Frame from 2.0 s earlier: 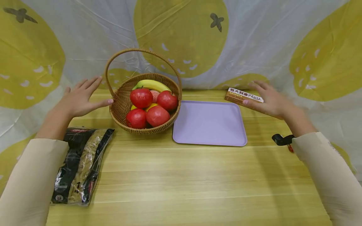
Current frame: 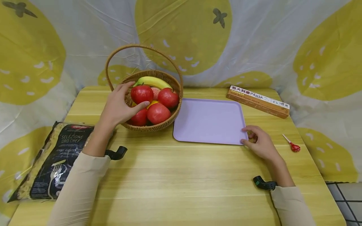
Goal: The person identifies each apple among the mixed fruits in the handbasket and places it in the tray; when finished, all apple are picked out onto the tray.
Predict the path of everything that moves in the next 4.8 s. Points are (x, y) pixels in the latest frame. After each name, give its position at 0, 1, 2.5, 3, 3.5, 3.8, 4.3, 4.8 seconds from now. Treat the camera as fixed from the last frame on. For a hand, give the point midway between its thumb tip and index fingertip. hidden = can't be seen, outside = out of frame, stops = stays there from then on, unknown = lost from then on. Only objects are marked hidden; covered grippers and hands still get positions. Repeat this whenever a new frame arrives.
red apple: (142, 94) (142, 93) (159, 94) (187, 100) (206, 107) (202, 103) stops
left hand: (137, 92) (140, 89) (159, 93) (188, 98) (205, 105) (200, 101) (197, 101) (197, 101)

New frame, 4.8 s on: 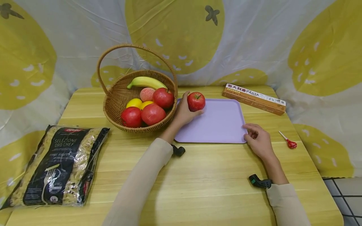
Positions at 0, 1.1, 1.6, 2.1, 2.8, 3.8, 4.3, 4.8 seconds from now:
red apple: (163, 99) (163, 99) (163, 99) (163, 99) (163, 99) (165, 96) (162, 93) (157, 89)
left hand: (193, 101) (182, 101) (163, 93) (157, 92) (161, 90) (163, 94) (160, 91) (154, 85)

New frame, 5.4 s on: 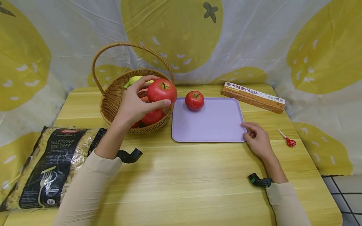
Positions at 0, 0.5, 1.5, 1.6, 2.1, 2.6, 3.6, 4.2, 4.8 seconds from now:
red apple: (162, 93) (186, 96) (218, 104) stops
left hand: (160, 89) (183, 92) (217, 101) (218, 102) (219, 101) (216, 99) (209, 114) (156, 104) (132, 105)

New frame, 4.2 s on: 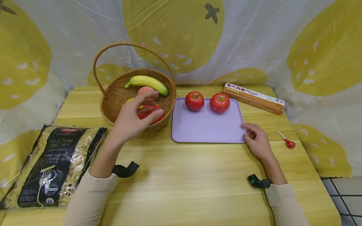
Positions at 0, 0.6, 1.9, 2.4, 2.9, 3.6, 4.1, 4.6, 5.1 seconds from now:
red apple: (151, 113) (151, 113) (153, 114) (153, 114) (149, 110) (148, 107) (163, 104) (189, 107) (201, 117)
left hand: (156, 104) (132, 104) (148, 112) (149, 114) (147, 107) (146, 104) (163, 103) (191, 105) (201, 116)

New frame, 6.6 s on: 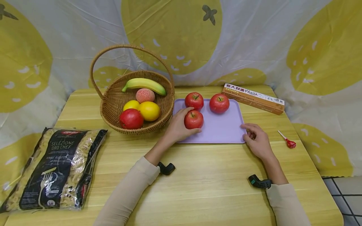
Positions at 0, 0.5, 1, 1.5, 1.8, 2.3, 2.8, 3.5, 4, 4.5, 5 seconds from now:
red apple: (131, 119) (131, 119) (131, 119) (131, 119) (131, 119) (131, 119) (134, 117) (135, 118) (133, 114) (135, 109) (144, 107)
left hand: (194, 119) (194, 119) (177, 117) (144, 110) (137, 112) (135, 112) (134, 114) (137, 117) (135, 112) (135, 106) (144, 102)

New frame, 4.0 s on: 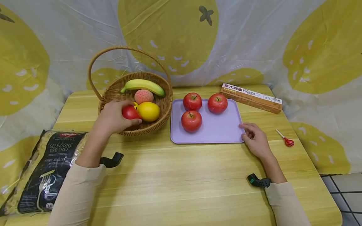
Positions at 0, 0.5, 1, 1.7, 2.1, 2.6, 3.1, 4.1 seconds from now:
red apple: (130, 114) (132, 109) (141, 106) (170, 108) (192, 113) (211, 117) (221, 120) (221, 123)
left hand: (133, 113) (134, 106) (142, 103) (171, 106) (194, 113) (213, 116) (221, 118) (218, 120)

